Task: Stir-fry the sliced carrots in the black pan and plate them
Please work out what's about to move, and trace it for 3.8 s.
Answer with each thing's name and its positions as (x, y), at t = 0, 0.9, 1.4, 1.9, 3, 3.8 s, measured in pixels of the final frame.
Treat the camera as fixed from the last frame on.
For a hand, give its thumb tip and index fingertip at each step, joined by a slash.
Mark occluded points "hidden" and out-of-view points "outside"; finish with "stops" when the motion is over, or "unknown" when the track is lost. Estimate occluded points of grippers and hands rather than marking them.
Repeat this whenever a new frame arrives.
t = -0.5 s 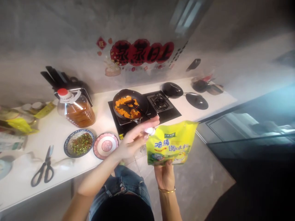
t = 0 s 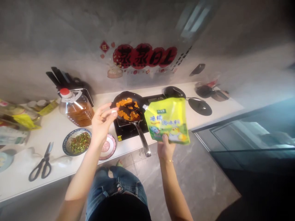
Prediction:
yellow-green seasoning pouch: (168, 120) (153, 105) (154, 109) (153, 109) (140, 118) (65, 134)
small white pouch cap: (114, 111) (103, 121) (103, 122) (104, 122) (126, 104) outside
left hand: (117, 114)/(112, 106) (105, 122)/(99, 117) (106, 122)/(100, 117) (107, 123)/(100, 118) (126, 96)/(124, 91) outside
right hand: (163, 134)/(171, 125) (153, 113)/(155, 110) (154, 116)/(156, 114) (153, 117)/(156, 114) (144, 129)/(140, 123) (69, 145)/(71, 139)

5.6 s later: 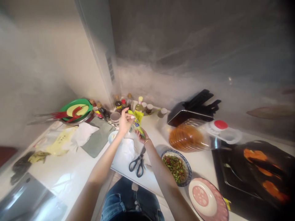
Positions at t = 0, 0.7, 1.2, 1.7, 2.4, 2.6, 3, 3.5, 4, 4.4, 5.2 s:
yellow-green seasoning pouch: (137, 121) (136, 114) (137, 118) stops
black frying pan: (267, 172) (267, 172) (267, 172) (267, 172) (267, 172) (267, 172) (267, 172) (267, 172) (267, 172) (274, 177) (275, 179)
black spatula: (274, 172) (274, 172) (274, 172) outside outside outside (283, 175) outside outside (292, 176) (278, 180)
sliced carrots: (264, 172) (264, 172) (264, 172) (264, 172) (280, 185) (293, 191) (265, 175) (284, 189) outside (267, 176) (271, 180)
left hand: (134, 118)/(128, 109) (133, 114)/(136, 109) (150, 132)/(146, 123) outside outside outside outside outside outside outside outside
right hand: (139, 128)/(137, 128) (133, 115)/(130, 116) outside outside outside outside outside outside outside outside outside

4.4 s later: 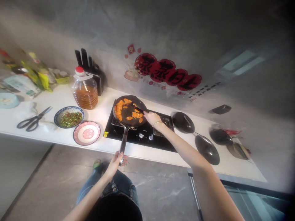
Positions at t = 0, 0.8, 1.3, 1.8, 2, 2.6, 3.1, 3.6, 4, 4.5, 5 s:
black spatula: (139, 110) (133, 113) (140, 119) (148, 122) (137, 116) (150, 119) (139, 107) (145, 120) (138, 108) (141, 121) (147, 122)
left hand: (124, 151)/(124, 153) (123, 152)/(123, 154) (126, 147)/(126, 149) (126, 147)/(126, 146) stops
right hand: (145, 116)/(144, 113) (138, 119)/(136, 115) (150, 123)/(148, 121) (160, 122)/(158, 124) (147, 122)/(144, 118) (162, 118)/(161, 119) (144, 110)/(143, 112) (158, 122)/(154, 121) (143, 114)/(142, 112) (150, 124)/(147, 122) (158, 120)/(159, 125)

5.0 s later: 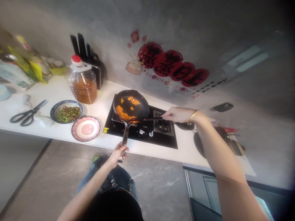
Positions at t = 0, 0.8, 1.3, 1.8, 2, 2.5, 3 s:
black spatula: (150, 119) (143, 120) (140, 115) (153, 118) (146, 114) (146, 116) (141, 105)
right hand: (162, 118)/(163, 123) (153, 120)/(150, 120) (148, 118)/(146, 115) (165, 119)/(163, 120) (154, 116)/(152, 115) (157, 120)/(154, 118) (148, 111)/(147, 109)

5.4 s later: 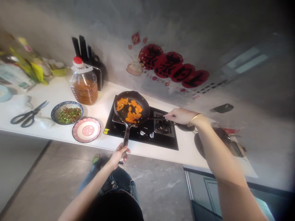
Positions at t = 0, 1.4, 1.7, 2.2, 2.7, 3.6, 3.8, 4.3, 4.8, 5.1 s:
black spatula: (152, 118) hidden (145, 107) (146, 121) (152, 117) (148, 122) (142, 110) (142, 112) hidden hidden
left hand: (129, 145)/(128, 144) (129, 145)/(128, 144) (129, 145)/(128, 144) (129, 145)/(128, 144) (130, 145)/(128, 144) (129, 145)/(127, 145) (129, 146)/(127, 145) (124, 142)/(120, 138) (59, 112)/(54, 107) outside

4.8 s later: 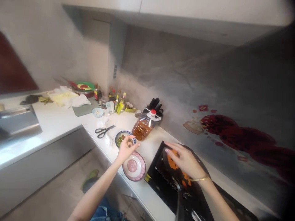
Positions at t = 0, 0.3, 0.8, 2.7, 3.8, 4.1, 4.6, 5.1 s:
small jar of dark red spice: hidden hidden hidden hidden (105, 98) (108, 96) (120, 112) (113, 111)
left hand: (140, 145)/(135, 138) (122, 104)/(121, 99) (115, 61)/(118, 58) (103, 110)/(105, 109) (98, 100)/(95, 96) (110, 98)/(107, 87) (114, 116)/(113, 104) (93, 115)/(92, 110)
right hand: (168, 148)/(163, 142) (154, 69)/(154, 68) (165, 0)/(157, 13) (111, 91)/(110, 90) (107, 94)/(112, 96) (109, 91)/(114, 94) (118, 112)/(121, 111) (111, 108)/(115, 105)

